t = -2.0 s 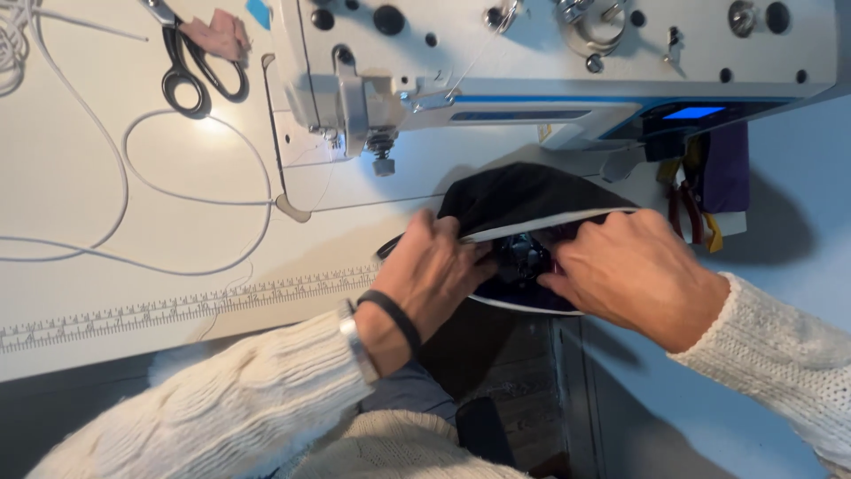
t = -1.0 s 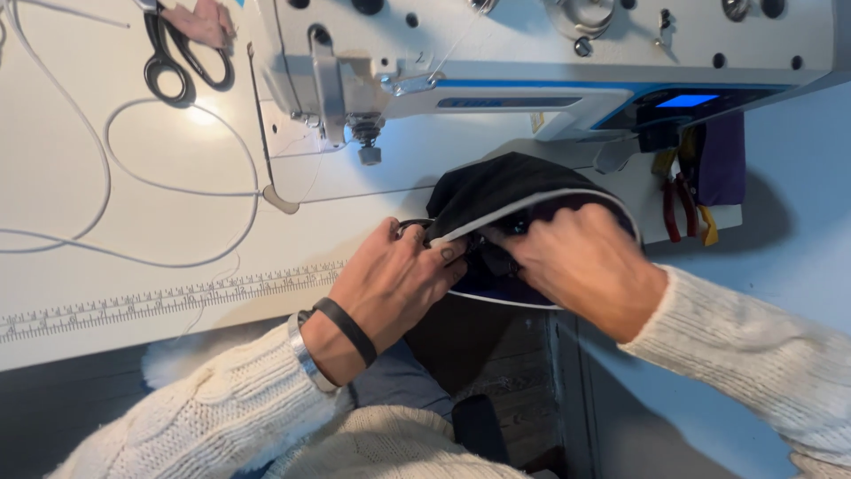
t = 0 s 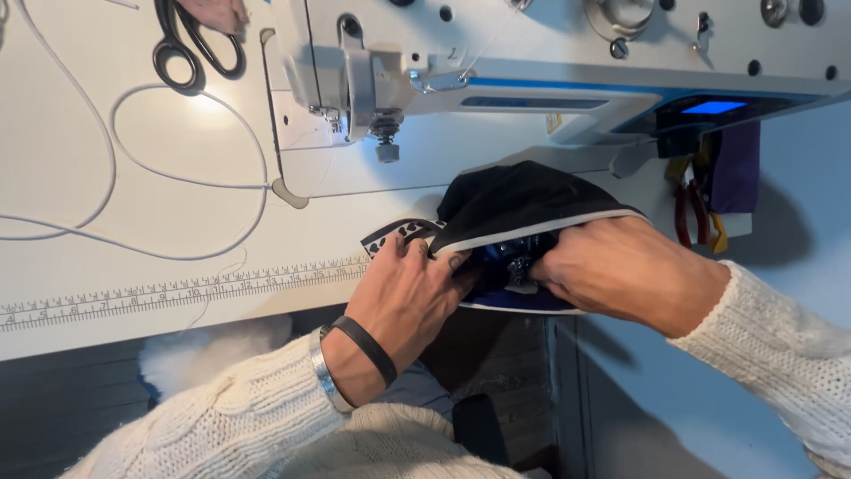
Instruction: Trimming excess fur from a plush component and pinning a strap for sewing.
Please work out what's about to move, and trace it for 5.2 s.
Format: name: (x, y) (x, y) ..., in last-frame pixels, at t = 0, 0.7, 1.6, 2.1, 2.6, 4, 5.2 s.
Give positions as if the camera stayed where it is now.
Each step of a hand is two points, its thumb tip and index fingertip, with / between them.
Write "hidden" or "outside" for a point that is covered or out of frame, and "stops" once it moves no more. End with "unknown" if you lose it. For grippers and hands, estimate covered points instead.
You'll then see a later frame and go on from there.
black zip pouch with blue lining: (529, 236) (538, 226) (543, 231) (529, 225) (532, 227) (549, 224) (585, 233)
left hand: (441, 284)/(446, 270) (457, 267)/(449, 268) (464, 254)/(472, 242) (437, 246)/(440, 237) (451, 252)/(445, 239) (469, 230)/(456, 229) (555, 221)/(568, 205)
right hand: (562, 277)/(552, 277) (557, 238)/(546, 222) (571, 276)/(555, 252) (545, 256)/(564, 256) (581, 260)/(614, 248) (584, 265)/(592, 214) (691, 300)/(672, 285)

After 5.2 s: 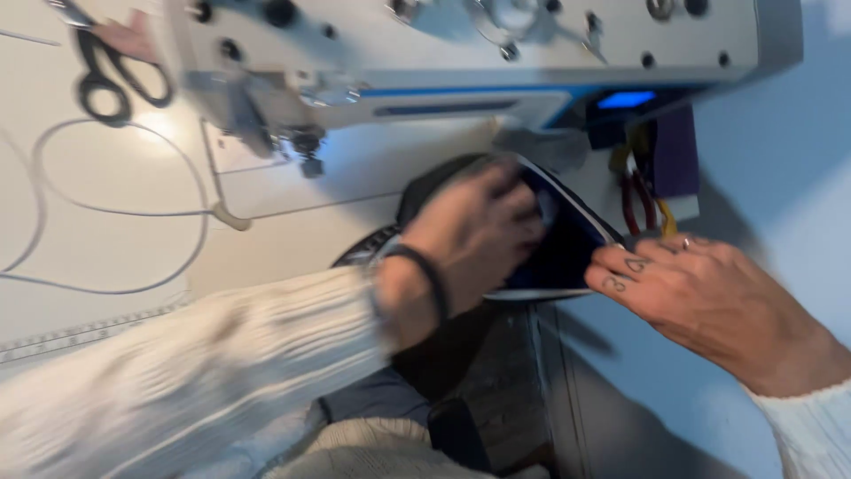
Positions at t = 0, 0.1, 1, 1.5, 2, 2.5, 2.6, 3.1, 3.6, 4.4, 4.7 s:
black zip pouch with blue lining: (521, 229) (529, 234) (495, 227) (464, 231) (461, 218) (485, 218) (482, 222) (467, 226) (450, 233) (439, 238) (440, 237)
small clear plastic bag of metal parts: hidden hidden hidden hidden hidden (616, 190) (707, 168) (565, 207) stops
left hand: (488, 221)/(498, 204) (445, 241)/(447, 209) (502, 267)/(514, 264) (491, 248)/(492, 239) (465, 247)/(469, 240) (463, 248)/(473, 239) (463, 242)/(472, 243) (466, 259)/(467, 250) (437, 270)/(435, 259) (426, 277)/(425, 273) (432, 272)/(429, 272)
right hand: (630, 284)/(612, 271) (617, 283)/(598, 268) (590, 270)/(585, 267) (540, 277)/(534, 224) (505, 234)/(514, 237) (656, 210)/(658, 207) (709, 218)/(722, 204) (559, 264)/(562, 256) (505, 298)/(537, 272) (503, 315)/(490, 282) (505, 320)/(502, 290)

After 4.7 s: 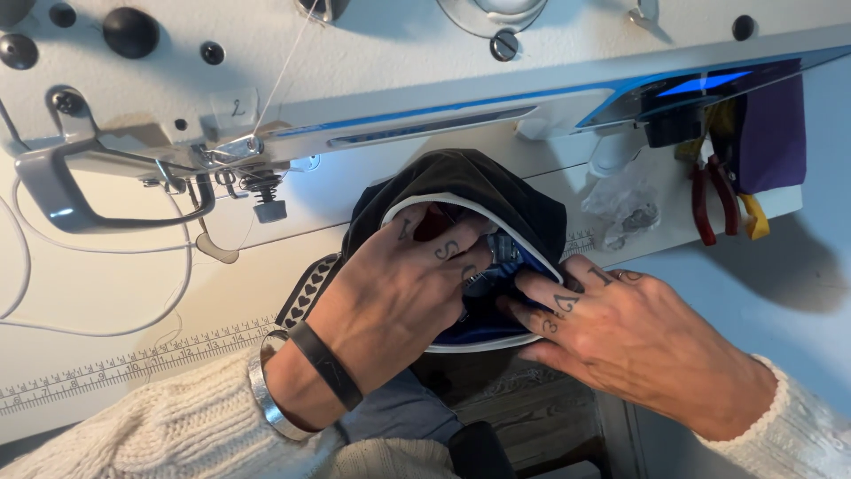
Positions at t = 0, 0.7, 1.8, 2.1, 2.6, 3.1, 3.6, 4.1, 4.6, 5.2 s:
black zip pouch with blue lining: (463, 246) (455, 256) (444, 256) (439, 250) (439, 252) (445, 244) (443, 244) (433, 244) (443, 229) (436, 279)
left hand: (449, 292)/(446, 289) (434, 315)/(424, 311) (422, 290)/(423, 288) (426, 284)/(420, 290) (432, 303)/(420, 309) (424, 275)/(433, 279) (431, 274)/(424, 284) (432, 284)/(426, 287) (433, 280)/(421, 286) (423, 308)/(456, 300)
right hand: (537, 346)/(537, 309) (529, 357)/(523, 329) (505, 372)/(507, 314) (521, 367)/(526, 300) (517, 383)/(512, 308) (482, 346)/(505, 284) (493, 357)/(536, 301) (502, 283)/(497, 268) (502, 280)/(505, 285) (535, 275)/(530, 260)

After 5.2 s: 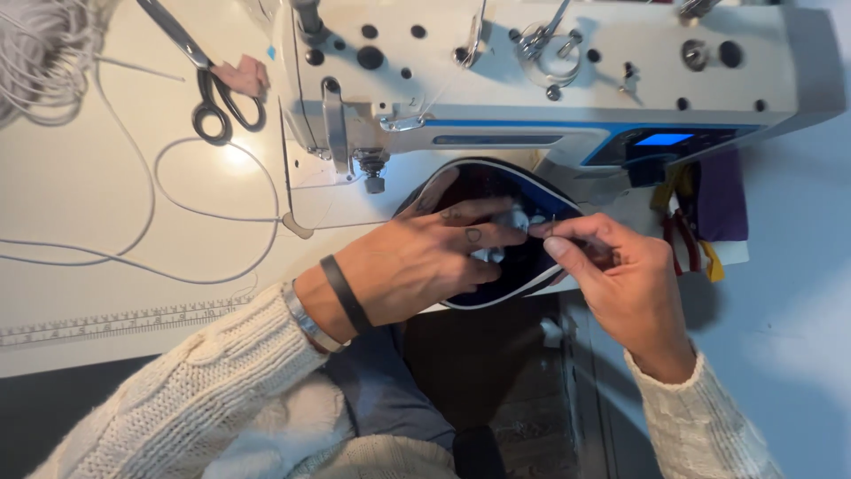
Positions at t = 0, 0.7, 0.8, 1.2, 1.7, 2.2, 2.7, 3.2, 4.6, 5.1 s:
black zip pouch with blue lining: (492, 229) (466, 298) (466, 298) (466, 298) (457, 247) (468, 248) (484, 253) (477, 252) (433, 261) (425, 265)
small metal pin: (553, 222) (510, 277) (493, 304) hidden hidden hidden hidden hidden hidden hidden
left hand: (466, 271)/(488, 269) (410, 323)/(425, 295) (421, 344)/(433, 311) (448, 443)/(458, 419) (382, 287)/(407, 263) (378, 277)/(397, 278) (400, 304)/(403, 301) (401, 300)/(396, 297) (381, 307)/(393, 304) (381, 311)/(393, 301)
right hand: (550, 246)/(546, 236) (505, 303)/(512, 294) (493, 329)/(495, 320) (480, 419)/(476, 398) (464, 290)/(433, 269) (506, 280)/(506, 269) (504, 314)/(477, 273) (504, 332)/(496, 308) (472, 305)/(480, 302) (463, 288)/(444, 268)

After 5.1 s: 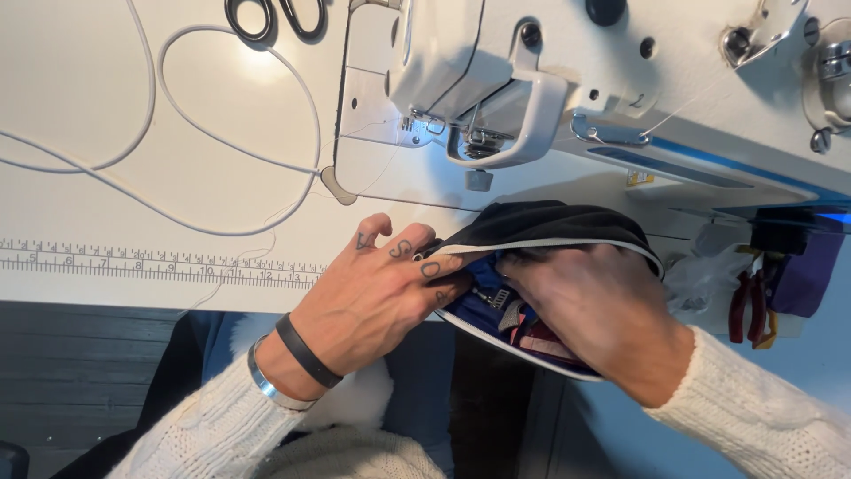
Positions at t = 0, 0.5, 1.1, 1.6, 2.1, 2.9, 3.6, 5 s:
black zip pouch with blue lining: (548, 285) (543, 291) (552, 289) (562, 288) (564, 287) (566, 296) (571, 290) (564, 310)
left hand: (441, 302)/(452, 291) (436, 310)/(450, 297) (448, 310)/(457, 300) (470, 243)/(477, 244) (465, 247)/(482, 233) (473, 286)/(478, 279) (473, 281)/(472, 273) (508, 326)/(499, 291)
right hand: (533, 295)/(514, 265) (540, 329)/(535, 255) (582, 300)/(553, 242) (587, 325)/(569, 275) (574, 303)/(542, 267) (581, 324)/(557, 279) (586, 316)/(573, 289) (546, 284)/(551, 272)

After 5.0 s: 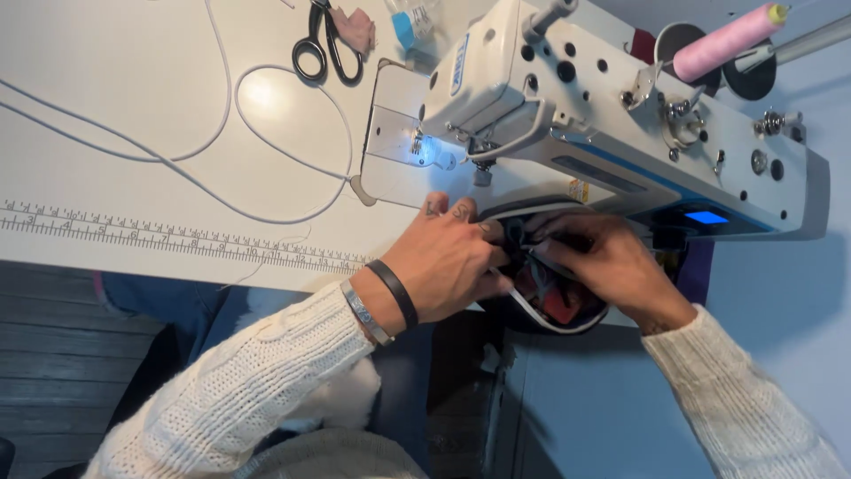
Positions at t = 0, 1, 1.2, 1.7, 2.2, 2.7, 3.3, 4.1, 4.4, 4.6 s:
black zip pouch with blue lining: (548, 266) (547, 272) (542, 275) (540, 272) (529, 273) (521, 268) (552, 279) (565, 284) (565, 291) (557, 294)
left hand: (502, 292)/(492, 269) (481, 291)/(465, 283) (471, 288)/(470, 275) (470, 293)/(458, 277) (456, 298)/(461, 276) (453, 294)/(469, 270) (511, 307)/(513, 299) (512, 310)/(533, 289) (498, 315)/(491, 306) (484, 316)/(476, 306)
right hand: (530, 258)/(531, 253) (510, 292)/(502, 284) (530, 295)/(524, 256) (550, 277)/(535, 257) (543, 283)/(546, 282) (526, 262)/(511, 225) (574, 305)/(556, 294) (570, 315)/(561, 291) (577, 313)/(566, 294) (585, 323)/(575, 304)

